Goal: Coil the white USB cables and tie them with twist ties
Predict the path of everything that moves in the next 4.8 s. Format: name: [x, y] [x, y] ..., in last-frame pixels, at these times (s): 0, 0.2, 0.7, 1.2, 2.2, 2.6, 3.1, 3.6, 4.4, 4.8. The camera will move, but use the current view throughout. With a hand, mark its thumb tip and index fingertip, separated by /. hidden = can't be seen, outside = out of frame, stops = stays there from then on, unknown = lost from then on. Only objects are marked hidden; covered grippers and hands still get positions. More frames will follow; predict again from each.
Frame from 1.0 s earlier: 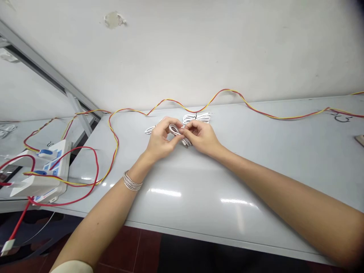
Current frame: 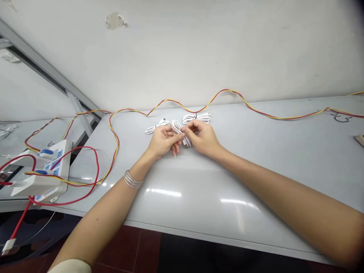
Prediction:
coiled white USB cable: [181, 132] [181, 131] [181, 133] [183, 129] [177, 135] [177, 130] [174, 126] [175, 127] [179, 127] [179, 125]
left hand: [190, 135]/[183, 135] [191, 133]/[182, 133] [181, 123]/[182, 132] [190, 138]/[176, 122] [187, 135]/[181, 134] [189, 135]/[180, 129] [181, 130]/[174, 117] [178, 131]/[175, 120] [184, 131]/[178, 117] [187, 134]/[174, 114]
right hand: [182, 127]/[187, 133] [183, 127]/[188, 131] [182, 125]/[187, 131] [183, 123]/[190, 130] [177, 129]/[186, 136] [179, 127]/[186, 134] [181, 128]/[180, 122] [179, 129]/[174, 125] [180, 128]/[184, 130] [181, 126]/[186, 130]

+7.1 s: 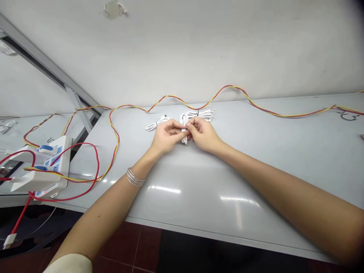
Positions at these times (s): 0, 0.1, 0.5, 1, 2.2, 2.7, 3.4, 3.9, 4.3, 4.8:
coiled white USB cable: [184, 129] [184, 129] [184, 128] [182, 124] [179, 124] stops
left hand: [191, 134]/[183, 130] [191, 134]/[184, 130] [191, 134]/[184, 133] [185, 128]/[176, 120] [186, 127]/[180, 117] [186, 127]/[179, 119] [186, 128]/[178, 117] [184, 124]/[179, 116] [184, 124]/[178, 116] [184, 125]/[175, 117]

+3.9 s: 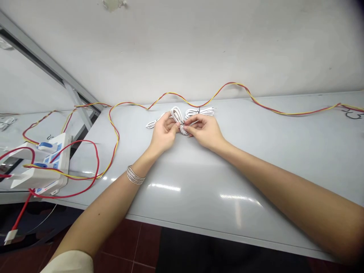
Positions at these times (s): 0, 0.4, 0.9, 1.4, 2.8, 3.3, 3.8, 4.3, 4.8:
coiled white USB cable: [180, 121] [180, 121] [180, 121] [178, 116] [170, 119] [177, 123] [177, 122] [180, 122] [180, 123]
black twist tie: [182, 124] [182, 124] [183, 123] [183, 119] [172, 120] [181, 125] stops
left hand: [185, 122]/[180, 113] [185, 122]/[179, 114] [186, 123]/[176, 115] [176, 112]/[173, 110] [175, 116]/[167, 105] [184, 127]/[177, 110] [182, 127]/[174, 106] [180, 126]/[179, 115] [181, 125]/[179, 120]

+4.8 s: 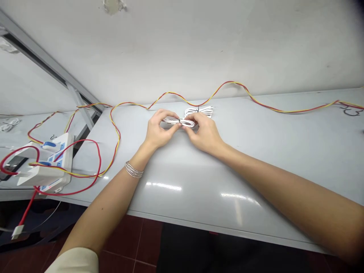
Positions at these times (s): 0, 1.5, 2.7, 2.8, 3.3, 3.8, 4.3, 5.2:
black twist tie: [180, 121] [179, 122] [180, 122] [180, 122] [180, 123] [179, 122] [177, 123] [170, 117]
left hand: [180, 124]/[178, 119] [177, 127]/[176, 122] [179, 125]/[179, 124] [179, 125]/[180, 123] [173, 120]/[172, 129] [178, 125]/[178, 132] [176, 125]/[175, 127] [172, 110]/[168, 115]

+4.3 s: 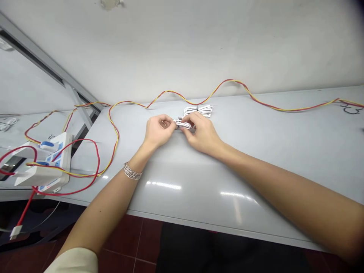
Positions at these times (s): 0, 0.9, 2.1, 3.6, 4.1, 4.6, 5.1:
coiled white USB cable: [181, 124] [180, 122] [174, 132] [176, 133] [177, 133] [176, 124] [168, 120]
black twist tie: [176, 122] [168, 116] [168, 122] [181, 116] [187, 113] [187, 115] [185, 121]
left hand: [175, 124]/[174, 126] [171, 109]/[166, 114] [162, 103]/[158, 112] [178, 112]/[173, 116] [173, 135]/[183, 126] [174, 129]/[178, 124] unknown
right hand: [184, 129]/[182, 124] [181, 127]/[185, 124] [176, 135]/[180, 132] [182, 122]/[182, 126] [186, 118]/[184, 121] [188, 119]/[187, 121] [191, 122]/[187, 124]

